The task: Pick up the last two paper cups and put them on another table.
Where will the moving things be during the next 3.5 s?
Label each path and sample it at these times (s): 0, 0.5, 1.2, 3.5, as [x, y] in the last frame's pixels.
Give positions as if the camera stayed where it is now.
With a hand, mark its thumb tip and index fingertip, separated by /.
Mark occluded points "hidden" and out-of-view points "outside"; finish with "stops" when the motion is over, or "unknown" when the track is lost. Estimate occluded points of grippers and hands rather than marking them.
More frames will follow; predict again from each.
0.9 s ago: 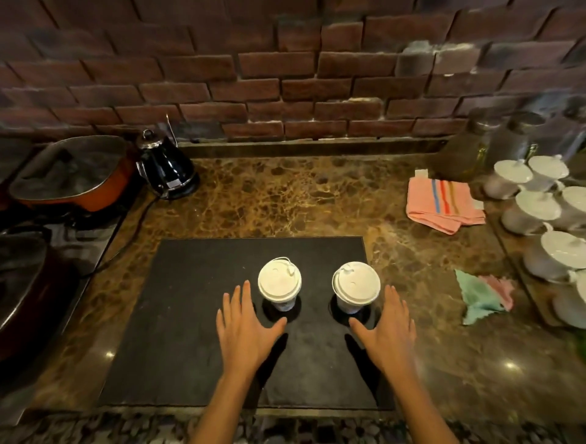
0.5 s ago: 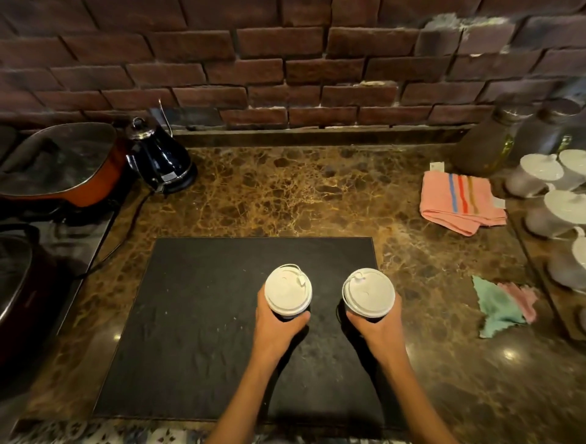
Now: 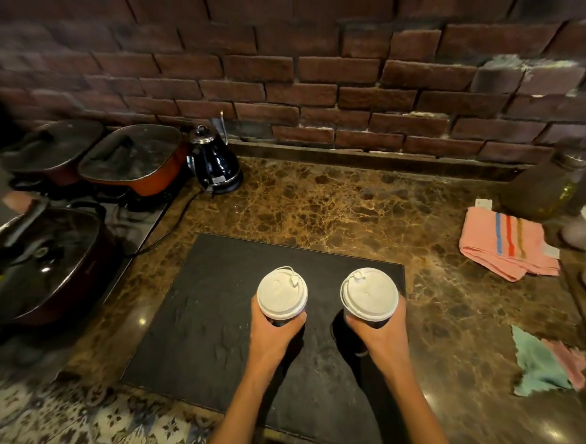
paper cup with white lid: [282, 296] outside hidden hidden
paper cup with white lid: [369, 297] [170, 353] hidden hidden
left hand: [305, 318]/[275, 291] [85, 440]/outside unknown
right hand: [342, 319]/[377, 283] [157, 396]/[176, 329] unknown

